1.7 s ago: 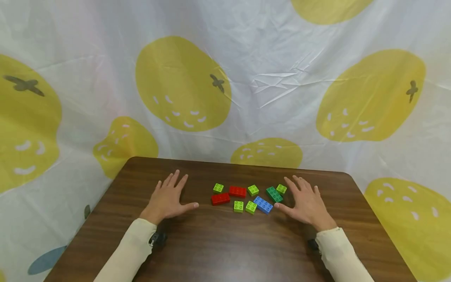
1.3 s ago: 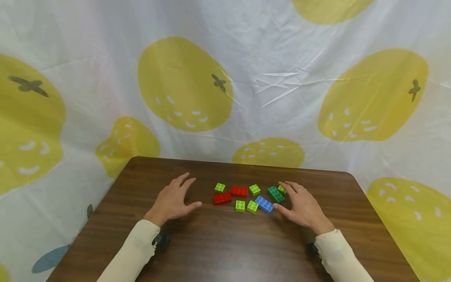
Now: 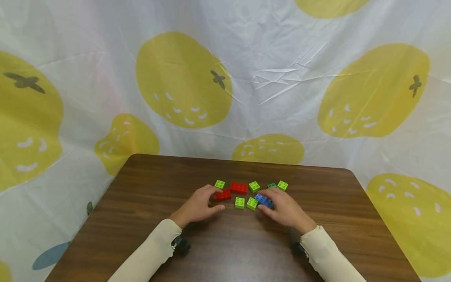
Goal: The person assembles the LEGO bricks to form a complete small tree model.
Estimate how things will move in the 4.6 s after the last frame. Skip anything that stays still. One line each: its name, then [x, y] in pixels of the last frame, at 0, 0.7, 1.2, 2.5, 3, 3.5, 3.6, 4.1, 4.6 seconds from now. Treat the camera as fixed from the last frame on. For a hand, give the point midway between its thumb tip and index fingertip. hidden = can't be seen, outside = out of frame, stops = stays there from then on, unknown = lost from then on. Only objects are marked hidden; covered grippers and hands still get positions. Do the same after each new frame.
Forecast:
lime green square brick: [240, 203] [240, 203] [241, 204] [241, 230] stops
lime green square brick: [252, 204] [252, 203] [251, 206] [248, 223] [244, 222] stops
left hand: [227, 196] [239, 199] [243, 201] [243, 224] [243, 222] stops
right hand: [259, 197] [252, 200] [252, 204] [249, 221] [246, 219] stops

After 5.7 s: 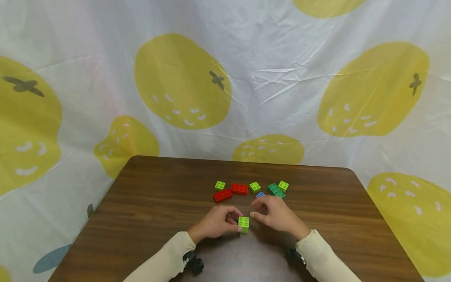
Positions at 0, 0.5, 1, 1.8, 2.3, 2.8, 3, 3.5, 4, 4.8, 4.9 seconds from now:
lime green square brick: [283, 186] [283, 186] [283, 186] [283, 185] [284, 184] [277, 185] [273, 188] [261, 197] [250, 211] [244, 220] [244, 220]
right hand: [252, 207] [261, 192] [275, 182] [281, 180] [282, 179] [277, 180] [273, 182] [261, 193] [250, 206] [244, 213] [244, 214]

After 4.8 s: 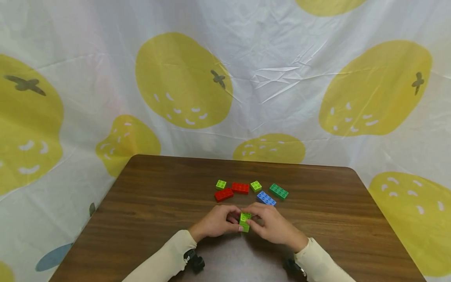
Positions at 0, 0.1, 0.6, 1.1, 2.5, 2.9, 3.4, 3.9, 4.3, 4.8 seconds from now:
red rectangular brick: [224, 194] [224, 194] [224, 194] [224, 194] [224, 194] [225, 193] [223, 194] [223, 195] [227, 201] [231, 208]
left hand: [245, 219] [245, 219] [245, 219] [245, 219] [229, 189] [230, 191] [229, 191] [230, 193] [235, 198] [241, 206]

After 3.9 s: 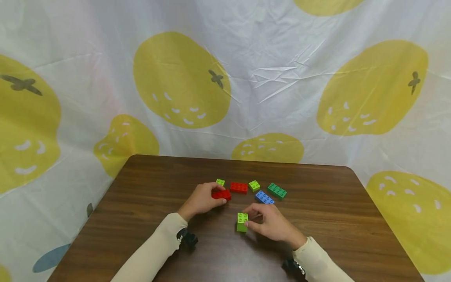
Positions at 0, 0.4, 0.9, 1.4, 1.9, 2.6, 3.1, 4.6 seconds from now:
red rectangular brick: [221, 195] [226, 201] [230, 208] [232, 212] stops
left hand: [229, 192] [234, 197] [239, 206] [241, 208] stops
right hand: [245, 215] [245, 215] [246, 217] [246, 217] [246, 217] [246, 217] [250, 203] [260, 193]

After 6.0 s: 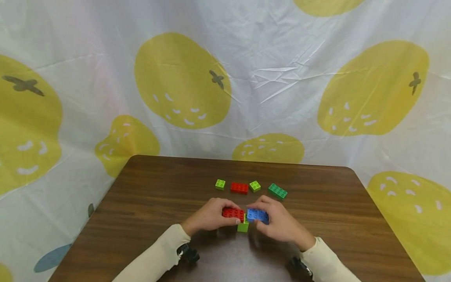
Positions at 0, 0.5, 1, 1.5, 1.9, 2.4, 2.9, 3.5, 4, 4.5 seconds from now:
left hand: [242, 212] [242, 212] [242, 211] [242, 212] [242, 209] [236, 191] [236, 180] [240, 181] stops

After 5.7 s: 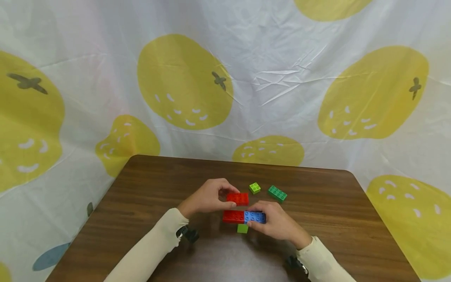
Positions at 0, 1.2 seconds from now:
red rectangular brick: [237, 199] [239, 213]
left hand: [239, 197] [243, 210]

